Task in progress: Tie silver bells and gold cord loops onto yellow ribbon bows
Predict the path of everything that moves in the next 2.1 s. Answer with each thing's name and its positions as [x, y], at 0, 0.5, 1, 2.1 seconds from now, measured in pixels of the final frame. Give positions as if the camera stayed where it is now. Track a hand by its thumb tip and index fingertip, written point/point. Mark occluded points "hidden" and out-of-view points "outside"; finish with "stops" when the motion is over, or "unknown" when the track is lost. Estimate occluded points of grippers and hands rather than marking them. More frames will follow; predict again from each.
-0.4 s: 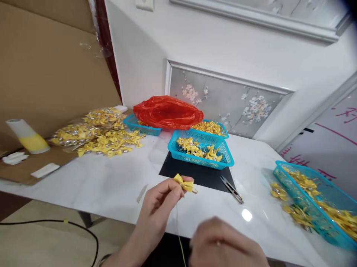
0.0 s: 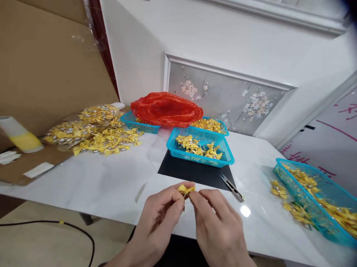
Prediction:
left hand: [183, 196]/[182, 217] [186, 193]/[187, 211] [184, 189]/[188, 203] [183, 188]/[186, 203]
right hand: [202, 200]/[190, 194] [199, 199]/[189, 193] [203, 199]/[190, 191] [261, 166]/[265, 167]

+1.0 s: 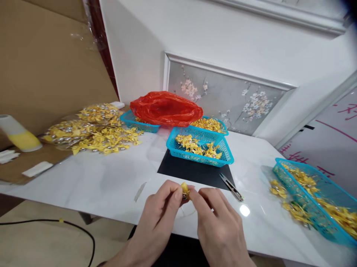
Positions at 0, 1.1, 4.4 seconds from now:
sewing needle with yellow thread: hidden [237, 171] [258, 188]
left hand: [183, 189]/[187, 202] [182, 188]/[185, 203] [184, 184]/[182, 189]
right hand: [202, 198]/[189, 191] [260, 165]/[264, 166] [266, 181]/[265, 183]

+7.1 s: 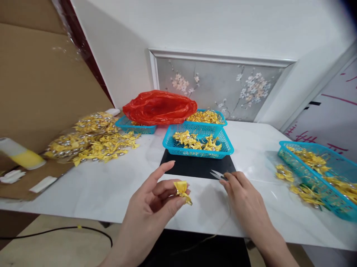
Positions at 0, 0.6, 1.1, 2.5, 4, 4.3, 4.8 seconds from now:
yellow ribbon bow with silver bell and gold loop: [182, 191] [184, 191] [187, 187] [177, 200] [184, 190] [184, 192] [185, 201]
sewing needle with yellow thread: [229, 208] [230, 169] [197, 178] hidden hidden hidden hidden
left hand: [186, 192]/[173, 162] [187, 193]/[187, 186] [179, 192]/[179, 185] [176, 189]/[171, 201] [180, 194]/[186, 200] [188, 198]/[181, 212] [186, 204]/[177, 221]
right hand: [223, 181]/[223, 175] [235, 181]/[226, 178] [201, 187]/[194, 193] [183, 194]/[181, 206] [193, 193]/[192, 208] [192, 194]/[193, 211] [192, 198]/[198, 216]

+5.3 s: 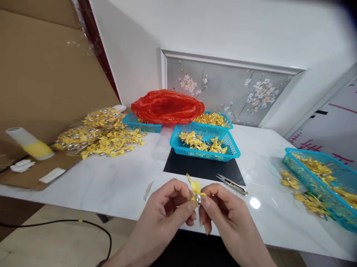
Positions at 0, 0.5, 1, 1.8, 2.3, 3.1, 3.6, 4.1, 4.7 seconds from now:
yellow ribbon bow with silver bell and gold loop: [196, 193] [196, 200] [197, 198] [210, 195] [200, 198] [201, 196] [197, 196] [194, 196] [183, 201]
left hand: [199, 200]/[191, 208] [197, 200]/[196, 204] [191, 198]/[195, 206] [204, 193]/[198, 203] [203, 191]/[199, 203] [203, 204]/[200, 190] [200, 203]/[200, 201] [201, 202]/[193, 201] [179, 192]/[179, 192]
right hand: [202, 195]/[200, 207] [202, 195]/[199, 208] [204, 194]/[196, 201] [215, 186]/[208, 192] [206, 191]/[200, 200] [208, 186]/[203, 195] [203, 182]/[199, 195] [198, 183]/[195, 198] [186, 188]/[185, 200]

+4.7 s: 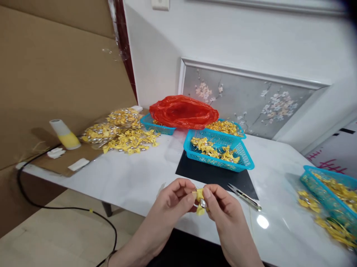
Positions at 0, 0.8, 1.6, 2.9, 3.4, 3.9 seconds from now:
yellow ribbon bow with silver bell and gold loop: [200, 202] [173, 189] [182, 188] [173, 198] [180, 196] [179, 201]
left hand: [198, 192]/[197, 192] [170, 185]/[167, 192] [176, 185]/[170, 189] [177, 192]/[171, 208] [180, 197]/[172, 213] [176, 184]/[172, 187]
right hand: [204, 189]/[200, 202] [181, 195]/[186, 198] [197, 185]/[193, 189] [169, 189]/[174, 199] [182, 179]/[181, 194] [176, 186]/[182, 200]

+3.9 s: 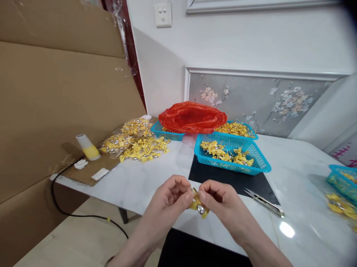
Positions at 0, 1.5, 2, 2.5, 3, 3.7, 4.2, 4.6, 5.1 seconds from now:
yellow ribbon bow with silver bell and gold loop: [199, 205] [143, 152] hidden hidden hidden hidden hidden hidden hidden
sewing needle with yellow thread: hidden hidden hidden hidden hidden hidden outside [242, 208] hidden
left hand: [195, 189]/[191, 192] [146, 154]/[144, 150] [187, 169]/[187, 165] [100, 180]/[96, 174] [106, 172]/[108, 164] [326, 198]/[288, 159] [236, 210]/[234, 209] [214, 193]/[214, 185] [232, 205]/[236, 190]
right hand: [195, 190]/[201, 204] [273, 191]/[257, 185] [310, 219]/[299, 205] unknown

